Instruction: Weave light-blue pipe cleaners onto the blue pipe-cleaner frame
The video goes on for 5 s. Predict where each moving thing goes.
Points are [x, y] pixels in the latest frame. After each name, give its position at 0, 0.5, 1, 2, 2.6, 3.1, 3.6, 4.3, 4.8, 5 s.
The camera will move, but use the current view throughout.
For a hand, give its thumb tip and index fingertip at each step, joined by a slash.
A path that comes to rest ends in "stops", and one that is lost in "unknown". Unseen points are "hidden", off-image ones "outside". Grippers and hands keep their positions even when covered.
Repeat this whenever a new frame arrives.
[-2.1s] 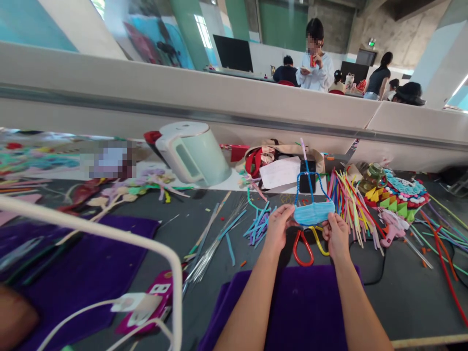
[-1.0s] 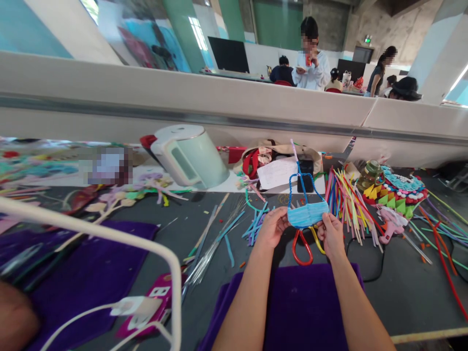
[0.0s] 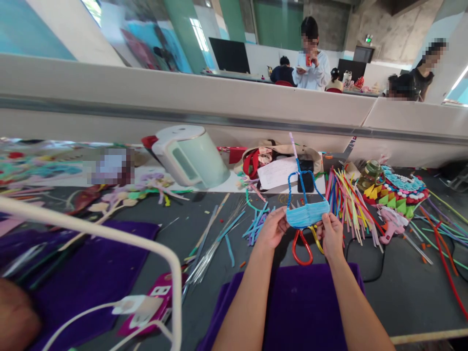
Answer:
blue pipe-cleaner frame with light-blue weaving: [307, 213] [307, 212] [309, 219] [307, 215] [309, 221] [308, 223] [309, 233] [315, 272] [312, 269] [314, 258]
left hand: [289, 210]/[288, 211] [295, 208]/[299, 205] [302, 215]/[306, 211] [298, 209]/[300, 207] [305, 217]/[304, 213] [301, 211]/[303, 212] [300, 210]/[307, 215] [324, 250]/[322, 251] [325, 248]/[322, 249] [320, 233]/[324, 233]
right hand: [325, 214]/[323, 223] [322, 215]/[319, 221] [329, 214]/[326, 217] [323, 216]/[323, 217] [324, 216]/[325, 217] [324, 216]/[323, 217] [325, 214]/[321, 217] [323, 221]/[321, 226] [324, 217]/[324, 222] [332, 211]/[334, 219]

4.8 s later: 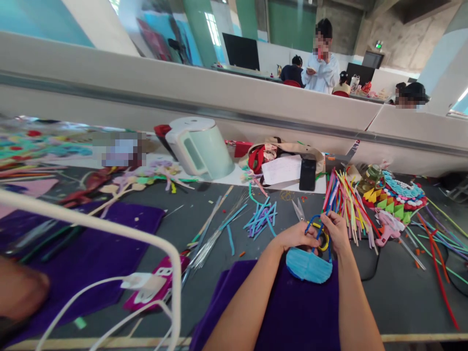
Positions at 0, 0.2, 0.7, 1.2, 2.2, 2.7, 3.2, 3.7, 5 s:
blue pipe-cleaner frame with light-blue weaving: [309, 262] [311, 249] [320, 221] [313, 193] [314, 232] stops
short light-blue pipe cleaner: hidden hidden hidden hidden hidden [268, 219] [282, 216] [285, 226] [291, 234]
left hand: [322, 245]/[319, 246] [319, 230]/[322, 230] [312, 235]/[318, 220] [309, 217]/[307, 207] [267, 223]/[265, 219] [272, 220]/[272, 222] [284, 216]/[282, 217] [290, 214]/[289, 216] [294, 232]/[293, 234]
right hand: [323, 215]/[323, 221] [331, 211]/[332, 219] [342, 205]/[340, 213] [330, 207]/[326, 206] [325, 233]/[326, 227] [319, 222]/[314, 216] [294, 222]/[290, 222] [298, 218]/[294, 214] [301, 221]/[295, 221]

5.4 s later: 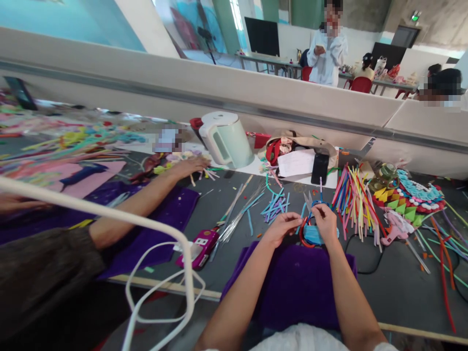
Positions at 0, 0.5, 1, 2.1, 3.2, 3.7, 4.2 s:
short light-blue pipe cleaner: [303, 220] [303, 227] [302, 229] [301, 212] [300, 210] [301, 212] [299, 214]
left hand: [304, 221]/[302, 222] [307, 225]/[305, 227] [306, 225]/[304, 227] [297, 215]/[298, 213] [299, 206]/[299, 211] stops
right hand: [313, 209]/[312, 210] [307, 215]/[307, 214] [311, 217]/[302, 214] [306, 216]/[303, 217] [303, 217]/[303, 219] [305, 216]/[305, 219] [299, 221]/[299, 221]

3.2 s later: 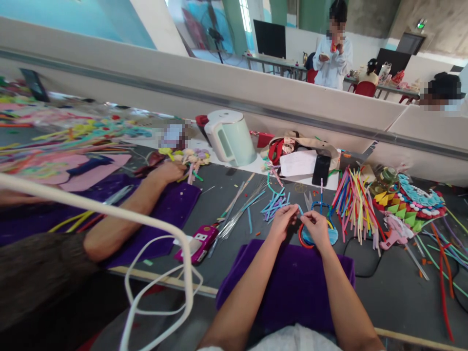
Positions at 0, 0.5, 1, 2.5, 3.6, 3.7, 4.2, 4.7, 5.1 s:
short light-blue pipe cleaner: [301, 211] [301, 212] [299, 214] [309, 215] [311, 218] [311, 218] [310, 217] [306, 216] [306, 215]
left hand: [299, 206]/[299, 211] [297, 207]/[300, 208] [298, 208]/[301, 209] [309, 220]/[311, 221] [312, 218]/[310, 217] [312, 218]/[310, 218] [312, 219]/[310, 221] [303, 211]/[302, 212] [306, 214]/[305, 213]
right hand: [303, 217]/[303, 219] [305, 216]/[305, 219] [299, 221]/[299, 222] [313, 211]/[313, 212] [317, 211]/[310, 209] [316, 211]/[309, 208] [316, 214]/[307, 212] [305, 218]/[304, 214] [311, 215]/[305, 216]

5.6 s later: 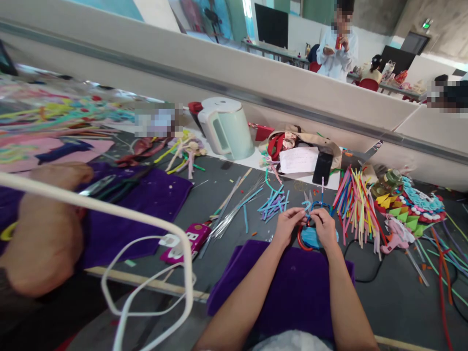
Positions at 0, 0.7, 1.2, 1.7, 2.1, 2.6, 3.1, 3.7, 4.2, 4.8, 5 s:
short light-blue pipe cleaner: [308, 213] [308, 212] [303, 193] [286, 183] [282, 170] [325, 171] [342, 185] [313, 171] [292, 165] [301, 143] [306, 130]
white paper sheet: [298, 160] [298, 160] [298, 160] [298, 160] [298, 160] [298, 160] [298, 160] [298, 160] [296, 159] [298, 140] [309, 121]
left hand: [306, 213]/[305, 212] [305, 212]/[305, 210] [291, 206]/[292, 205] [292, 207]/[293, 206] [294, 209]/[296, 208] [295, 211]/[297, 210] stops
right hand: [313, 215]/[309, 216] [315, 214]/[312, 214] [312, 195]/[308, 197] [290, 176]/[290, 179] [287, 169]/[288, 172] [328, 175]/[328, 176] [344, 183]/[345, 188] [316, 172]/[316, 174] [295, 164]/[296, 164] [308, 146]/[310, 146] [312, 136]/[312, 137]

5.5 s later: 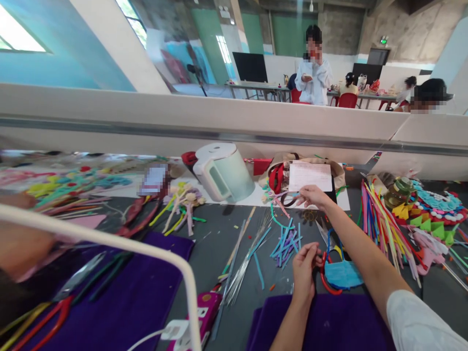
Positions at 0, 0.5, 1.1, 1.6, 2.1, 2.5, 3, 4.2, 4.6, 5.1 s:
short light-blue pipe cleaner: [295, 196] [291, 196] [301, 199] [301, 198] [305, 196] [301, 230] [301, 242] [318, 245] [315, 240] [316, 244]
left hand: [318, 247]/[318, 245] [317, 247]/[319, 247] [318, 247]/[320, 247] [318, 247]/[321, 247] [319, 247]/[320, 246] [283, 244]/[282, 241] [299, 240]/[298, 238] [317, 246]/[317, 244] [314, 245]/[317, 242] [314, 246]/[318, 239]
right hand: [298, 192]/[299, 195] [298, 195]/[298, 198] [305, 202]/[304, 205] [306, 204]/[304, 204] [311, 195]/[308, 198] [304, 232]/[303, 232] [303, 240]/[305, 246] [319, 236]/[313, 229] [320, 233]/[318, 237] [316, 240]/[319, 239]

